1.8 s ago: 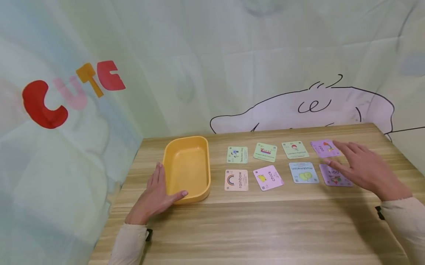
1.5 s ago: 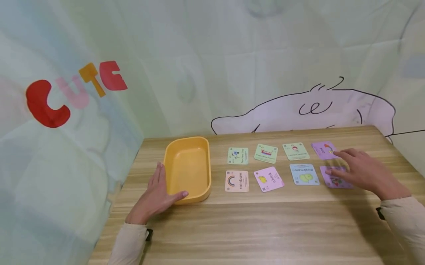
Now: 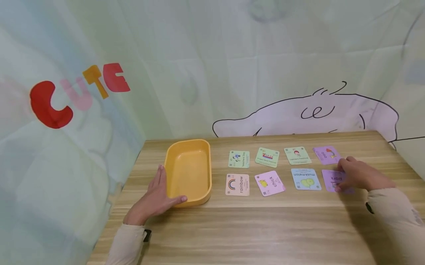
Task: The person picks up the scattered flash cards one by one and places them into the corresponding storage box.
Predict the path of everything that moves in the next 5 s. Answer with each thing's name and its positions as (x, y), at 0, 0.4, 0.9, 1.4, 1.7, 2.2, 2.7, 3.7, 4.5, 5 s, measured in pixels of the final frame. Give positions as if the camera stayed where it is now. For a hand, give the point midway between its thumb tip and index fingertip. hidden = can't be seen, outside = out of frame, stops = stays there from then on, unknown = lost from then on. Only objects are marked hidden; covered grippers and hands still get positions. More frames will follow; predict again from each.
purple "park" flash card: (338, 181) (338, 182) (339, 182) (340, 181) (340, 182) (341, 182) (342, 179) (339, 168) (326, 160) (314, 154)
right hand: (327, 180) (328, 180) (329, 180) (330, 179) (333, 179) (334, 178) (332, 176) (328, 161) (316, 153) (305, 147)

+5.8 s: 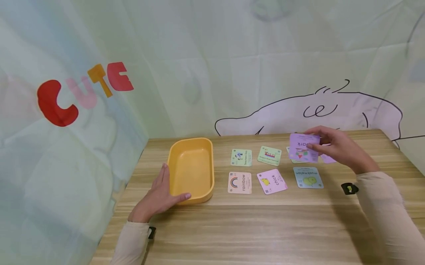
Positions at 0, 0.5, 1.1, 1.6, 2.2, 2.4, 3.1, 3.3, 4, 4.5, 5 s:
purple "park" flash card: (304, 147) (293, 146) (286, 144) (273, 144) (255, 144) (251, 145) (230, 149) (225, 150) (213, 156) (206, 159) (202, 164)
right hand: (296, 140) (286, 138) (278, 137) (266, 137) (248, 138) (243, 137) (223, 142) (217, 144) (205, 149) (198, 153) (194, 157)

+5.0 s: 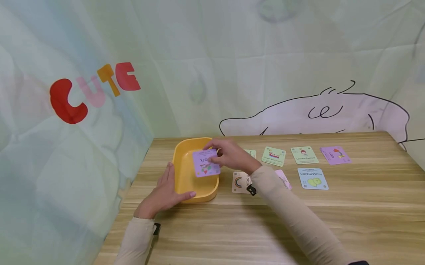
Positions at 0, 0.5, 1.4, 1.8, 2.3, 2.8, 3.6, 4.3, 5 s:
purple "park" flash card: (207, 163) (204, 167) (202, 173) (202, 173) (200, 175) (198, 175) (196, 176) (196, 183) (196, 183)
right hand: (199, 156) (196, 160) (195, 165) (194, 166) (192, 167) (191, 167) (188, 169) (190, 166) (206, 158)

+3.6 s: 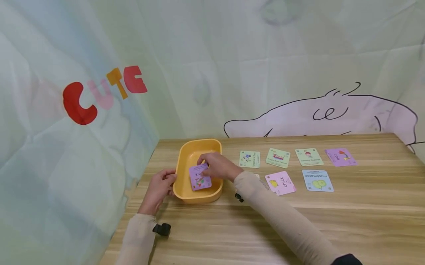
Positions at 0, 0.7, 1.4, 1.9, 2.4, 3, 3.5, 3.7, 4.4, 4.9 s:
right hand: (192, 170) (194, 167) (211, 158) (236, 153) (266, 151) (292, 151) (312, 149) (317, 151) (328, 154) (331, 155)

